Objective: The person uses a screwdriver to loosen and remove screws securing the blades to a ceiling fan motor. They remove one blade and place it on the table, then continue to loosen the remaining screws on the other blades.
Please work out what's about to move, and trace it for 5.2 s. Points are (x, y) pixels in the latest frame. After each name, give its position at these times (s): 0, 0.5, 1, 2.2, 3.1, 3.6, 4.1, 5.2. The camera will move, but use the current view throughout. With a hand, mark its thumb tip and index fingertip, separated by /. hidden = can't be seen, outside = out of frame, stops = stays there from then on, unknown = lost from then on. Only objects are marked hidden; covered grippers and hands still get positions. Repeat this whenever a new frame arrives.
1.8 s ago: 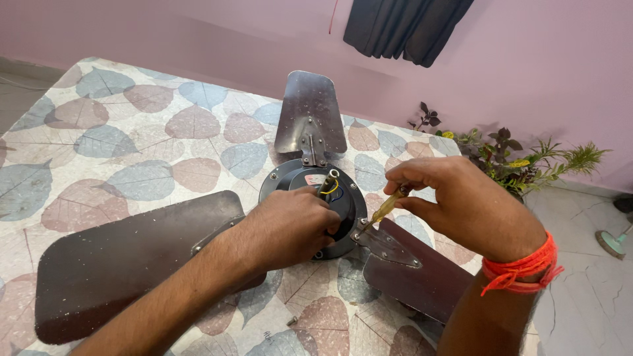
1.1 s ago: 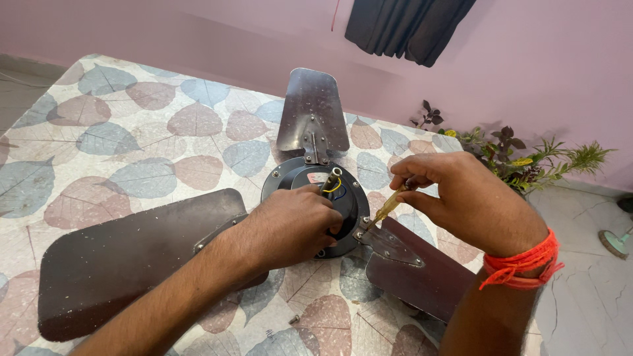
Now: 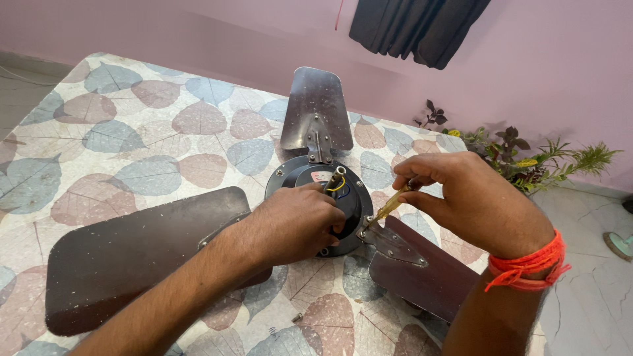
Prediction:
left hand: (333, 244)/(331, 233) (333, 243)/(331, 232) (359, 232)/(356, 225) (371, 227)/(372, 219) (374, 228)/(372, 221) (372, 227)/(373, 227) (378, 226)/(379, 218) (374, 216)/(388, 207)
right hand: (398, 198)/(392, 173) (395, 198)/(391, 175) (388, 201)/(405, 192) (389, 202)/(401, 193) (385, 197)/(403, 209) (387, 202)/(396, 206) (400, 208)/(411, 217) (390, 204)/(394, 192)

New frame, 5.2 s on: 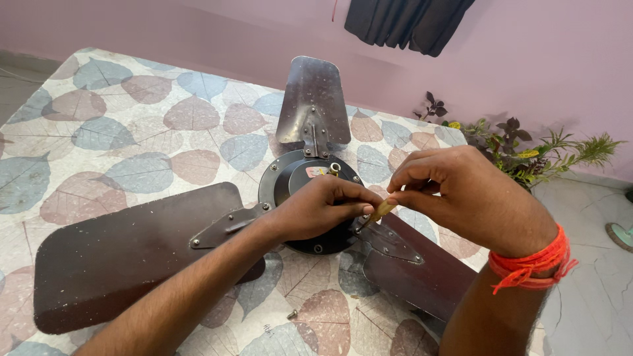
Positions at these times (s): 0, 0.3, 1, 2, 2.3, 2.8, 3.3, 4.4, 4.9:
left hand: (371, 212)/(384, 203) (373, 217)/(383, 205) (377, 226)/(386, 207) (373, 219)/(380, 206) (371, 223)/(375, 211) (369, 222)/(375, 210) (343, 220)/(355, 205) (390, 203)/(394, 187) (385, 207)/(394, 193)
right hand: (386, 199)/(390, 187) (387, 203)/(387, 189) (391, 205)/(395, 195) (398, 196)/(393, 178) (398, 195)/(398, 172) (403, 197)/(396, 174) (401, 198)/(400, 178) (399, 202)/(399, 185) (391, 198)/(398, 186)

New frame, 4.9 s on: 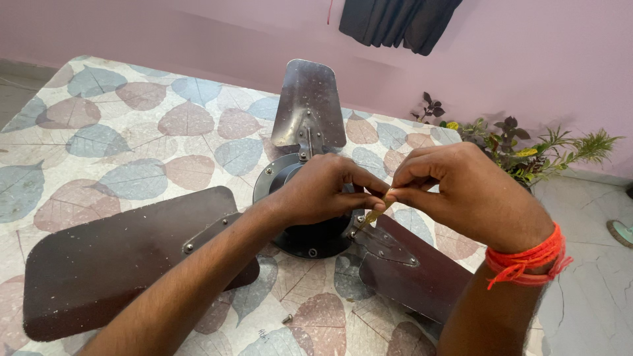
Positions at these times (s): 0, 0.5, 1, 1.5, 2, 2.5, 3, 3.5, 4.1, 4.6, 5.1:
left hand: (379, 208)/(388, 193) (381, 211)/(387, 197) (385, 218)/(383, 202) (384, 225)/(383, 205) (387, 221)/(376, 202) (385, 226)/(372, 205) stops
right hand: (384, 198)/(391, 186) (385, 198)/(399, 209) (384, 201)/(391, 202) (382, 207)/(384, 198) (390, 199)/(403, 211) (383, 196)/(392, 200) (385, 202)/(398, 213) (377, 201)/(391, 207) (378, 205)/(392, 210) (384, 202)/(396, 212) (379, 202)/(381, 197)

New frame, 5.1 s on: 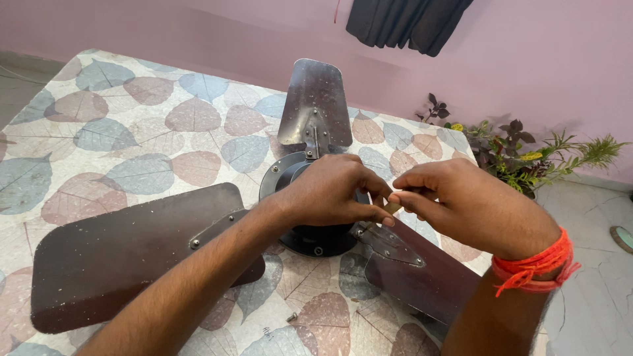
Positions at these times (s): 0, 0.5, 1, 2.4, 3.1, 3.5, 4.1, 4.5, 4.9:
yellow-handled screwdriver: (390, 208) (388, 208) (388, 205) (389, 208) (388, 207) (414, 178) (405, 191) stops
left hand: (390, 226)/(379, 206) (392, 222)/(387, 200) (389, 222)/(382, 202) (389, 226)/(378, 204) (383, 227)/(386, 197) (361, 230)/(359, 221) (362, 234)/(358, 228) (362, 230)/(361, 225) (373, 238)/(376, 223)
right hand: (388, 199)/(389, 195) (384, 201)/(384, 196) (388, 204)/(396, 207) (399, 204)/(396, 205) (394, 195)/(397, 189) (437, 165)/(435, 154) (415, 175)/(416, 165) stops

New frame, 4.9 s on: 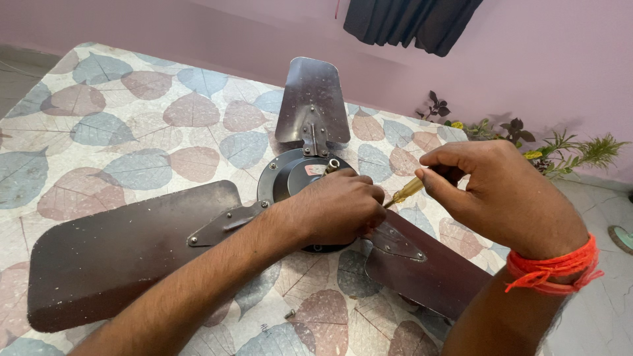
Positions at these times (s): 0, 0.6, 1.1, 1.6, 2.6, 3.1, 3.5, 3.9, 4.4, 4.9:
yellow-handled screwdriver: (407, 191) (408, 192) (408, 188) (405, 190) (408, 184) (487, 151) (470, 203) (409, 218) (377, 208) (368, 204)
small metal screw: hidden (360, 213) (301, 299) (286, 309) (288, 305) (288, 305) (288, 305) (288, 305) hidden hidden
left hand: (374, 236)/(376, 221) (360, 209)/(358, 203) (297, 302)/(297, 295) (279, 308)/(277, 304) (286, 300)/(283, 263) (273, 277)/(280, 223) (263, 254)/(273, 211) (261, 238)/(299, 222) (271, 244)/(292, 233) (296, 267)/(311, 254)
right hand: (417, 174)/(418, 164) (421, 176)/(422, 168) (426, 171)/(430, 162) (420, 171)/(424, 167) (425, 165)/(426, 157) (561, 148)/(556, 146) (513, 191)/(513, 183) (431, 207)/(425, 193) (391, 198)/(390, 177) (383, 195)/(380, 186)

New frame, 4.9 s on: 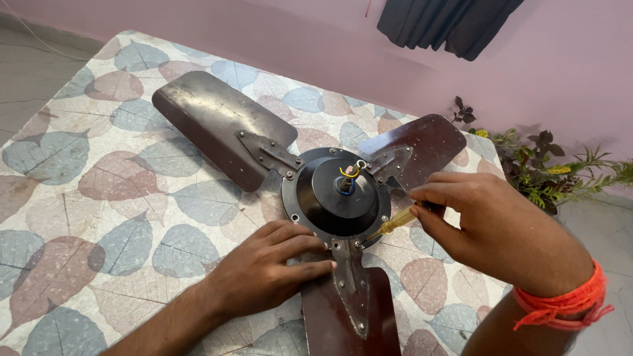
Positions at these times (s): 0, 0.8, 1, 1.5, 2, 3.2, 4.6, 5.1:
yellow-handled screwdriver: (397, 221) (393, 230) (391, 233) (393, 232) (386, 234) (372, 245) (387, 238) (383, 241)
left hand: (315, 278)/(333, 267) (308, 250)/(328, 224) (342, 235)/(359, 208) (380, 245)/(394, 233) (374, 252)/(382, 239) (366, 261)/(369, 250) stops
right hand: (414, 214)/(410, 203) (403, 225)/(399, 217) (400, 226)/(398, 218) (404, 229)/(401, 220) (398, 237)/(400, 222) (382, 249)/(375, 246) (377, 255)/(390, 238) (379, 247)/(413, 259)

